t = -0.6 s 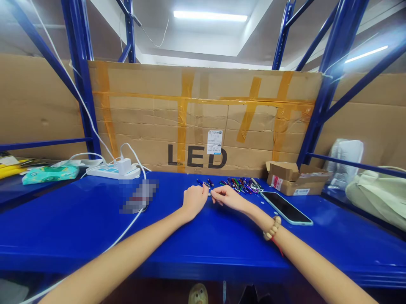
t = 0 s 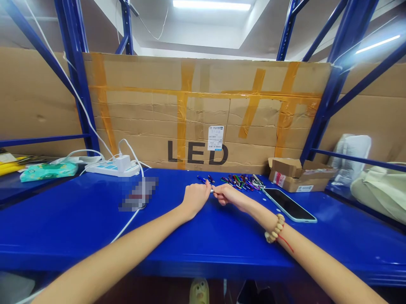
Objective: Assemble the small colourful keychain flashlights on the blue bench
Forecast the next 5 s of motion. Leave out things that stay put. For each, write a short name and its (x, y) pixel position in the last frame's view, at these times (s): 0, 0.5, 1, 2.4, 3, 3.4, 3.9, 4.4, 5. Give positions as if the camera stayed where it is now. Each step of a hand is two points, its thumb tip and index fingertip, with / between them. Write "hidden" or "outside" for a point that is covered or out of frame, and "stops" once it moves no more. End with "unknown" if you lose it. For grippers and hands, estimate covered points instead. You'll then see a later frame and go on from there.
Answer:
green keychain flashlight body: (210, 190) (210, 183) (206, 186) (203, 181) (210, 182) stops
small metal flashlight end cap: (213, 190) hidden hidden (224, 192) stops
left hand: (208, 183)/(205, 193) (216, 183)/(217, 182) (213, 182)/(213, 184) (208, 179)/(207, 179) (215, 181)/(218, 180) (215, 180)/(218, 181) (215, 180)/(218, 179) (212, 179)/(216, 180) (214, 179)/(219, 180)
right hand: (208, 187)/(216, 196) (214, 173)/(220, 189) (215, 185)/(212, 183) (228, 192)/(231, 191) (218, 177)/(216, 176) (218, 180)/(214, 176) (219, 174)/(218, 173) (217, 182)/(215, 180) (219, 176)/(217, 177)

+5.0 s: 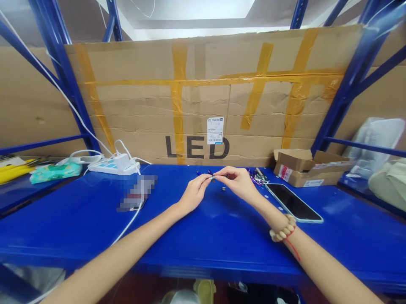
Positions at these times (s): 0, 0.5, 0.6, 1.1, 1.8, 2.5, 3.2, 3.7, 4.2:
green keychain flashlight body: (207, 179) (216, 192) (216, 195) (217, 190) (215, 194) (211, 195) (202, 184) (204, 187) (206, 186)
small metal flashlight end cap: (223, 188) (223, 188) (223, 188) (223, 188) (223, 188) (223, 188) (223, 188) (223, 186) (217, 180)
small metal flashlight end cap: (213, 176) (220, 191) (221, 194) (221, 188) (219, 193) (215, 193) (231, 177) hidden hidden
left hand: (210, 179)/(216, 180) (218, 192)/(223, 195) (218, 194)/(222, 197) (219, 191)/(223, 195) (218, 196)/(221, 196) (213, 195)/(214, 201) (208, 180)/(207, 180) (212, 184)/(210, 184) (214, 185)/(214, 184)
right hand: (215, 177)/(213, 177) (220, 191)/(223, 199) (220, 193)/(224, 201) (219, 187)/(227, 201) (219, 193)/(226, 201) (210, 192)/(221, 205) (229, 178)/(238, 189) (225, 186)/(225, 184) (220, 180)/(219, 181)

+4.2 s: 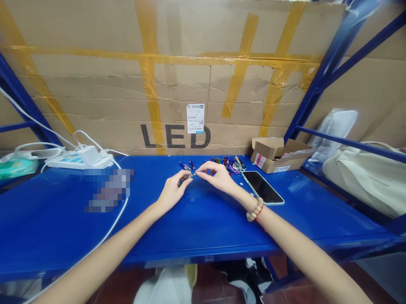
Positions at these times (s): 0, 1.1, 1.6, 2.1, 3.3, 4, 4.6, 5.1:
green keychain flashlight body: (183, 179) (192, 193) (194, 192) (186, 184) (169, 171) (174, 172) (188, 183) (191, 192)
small metal flashlight end cap: (195, 172) (197, 193) (199, 192) (205, 175) (214, 180) (212, 180) (195, 181) (198, 190)
left hand: (191, 179)/(192, 176) (196, 193)/(200, 196) (197, 193)/(201, 196) (193, 183)/(193, 182) (176, 169)/(177, 169) (182, 169)/(184, 169) (197, 186)/(199, 185) (198, 192)/(200, 195)
right hand: (197, 173)/(197, 174) (198, 192)/(202, 198) (196, 193)/(201, 201) (205, 176)/(208, 185) (231, 156)/(229, 157) (210, 181)/(211, 179) (196, 182)/(195, 178) (199, 188)/(201, 191)

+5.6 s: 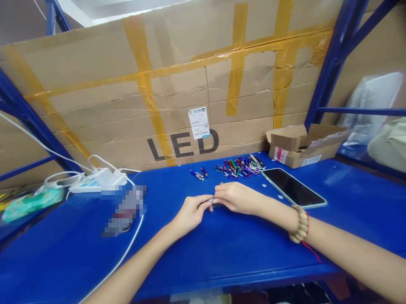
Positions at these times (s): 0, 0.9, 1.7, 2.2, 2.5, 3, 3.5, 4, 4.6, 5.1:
green keychain flashlight body: (207, 202) (204, 198) (197, 189) (197, 191) (203, 195) (206, 198) (209, 203) (205, 199) (198, 195) (194, 195)
small metal flashlight end cap: (213, 200) (211, 195) (210, 210) stops
small metal flashlight end cap: hidden hidden (221, 184) (218, 183) (213, 186) (212, 196) (213, 202) (213, 196) (216, 192) (216, 193)
left hand: (212, 200)/(217, 209) (211, 197)/(216, 193) (209, 193)/(205, 189) (205, 190)/(206, 191) (210, 193)/(212, 195) (211, 198)/(214, 202) (212, 204)/(213, 209) (213, 198)/(215, 202) (206, 192)/(205, 194) (201, 195)/(202, 193)
right hand: (213, 201)/(218, 206) (213, 195)/(215, 200) (223, 186)/(219, 186) (220, 185)/(217, 182) (213, 190)/(213, 184) (212, 195)/(216, 198) (211, 201)/(222, 214) (213, 198)/(219, 205) (217, 198)/(213, 187) (221, 194)/(214, 193)

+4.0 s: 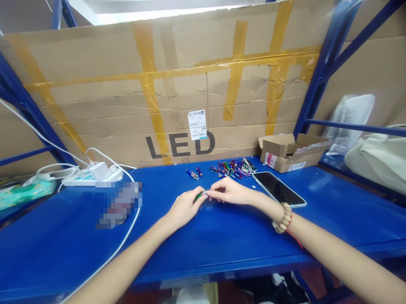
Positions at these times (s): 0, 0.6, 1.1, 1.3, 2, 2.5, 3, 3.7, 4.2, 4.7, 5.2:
green keychain flashlight body: (199, 196) (193, 192) (189, 192) (188, 190) (186, 187) (184, 185) (185, 184) (186, 184) (184, 182) (196, 190) (197, 196)
small metal flashlight end cap: (203, 206) (203, 206) (203, 206) (203, 206) (203, 206) (194, 206) (208, 192) stops
small metal flashlight end cap: hidden hidden hidden hidden hidden hidden hidden hidden (225, 159) (204, 182) (205, 193)
left hand: (206, 195)/(208, 199) (200, 190)/(199, 191) (196, 192)/(197, 190) (194, 191)/(196, 189) (194, 184)/(191, 191) (191, 182)/(187, 190) (192, 181)/(188, 190) (191, 181)/(191, 188) (190, 179)/(191, 188) (201, 188)/(204, 193) (203, 196)/(206, 201)
right hand: (206, 195)/(212, 202) (210, 195)/(207, 185) (215, 192)/(208, 191) (217, 192)/(211, 191) (205, 187)/(200, 190) (194, 208)/(195, 207) (222, 171)/(219, 172) (220, 167)/(218, 168) (226, 159)/(223, 160) (204, 183)/(205, 182) (204, 192)/(208, 195)

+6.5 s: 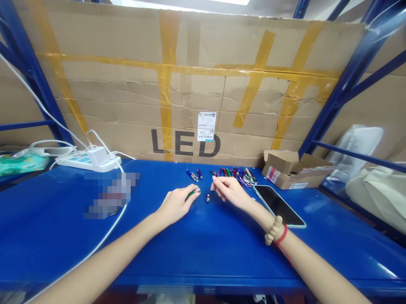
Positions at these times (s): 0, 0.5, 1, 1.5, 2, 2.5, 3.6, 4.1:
green keychain flashlight body: (192, 193) (189, 190) (187, 191) (191, 193) (196, 193) (201, 202) (201, 199) (203, 195)
small metal flashlight end cap: (213, 178) (208, 198) (210, 195) (205, 191) (202, 191) (206, 201) (207, 199) (208, 196)
left hand: (198, 192)/(200, 192) (196, 190)/(195, 191) (196, 190)/(195, 193) (201, 195)/(201, 196) (202, 194)/(205, 198) (204, 202)/(206, 208) (203, 201)/(207, 199) (202, 198)/(208, 195)
right hand: (212, 178)/(212, 193) (208, 201)/(208, 201) (212, 199)/(209, 198) (205, 193)/(204, 191) (203, 191)/(201, 191) (208, 200)/(212, 208) (206, 200)/(207, 213) (207, 190)/(211, 208)

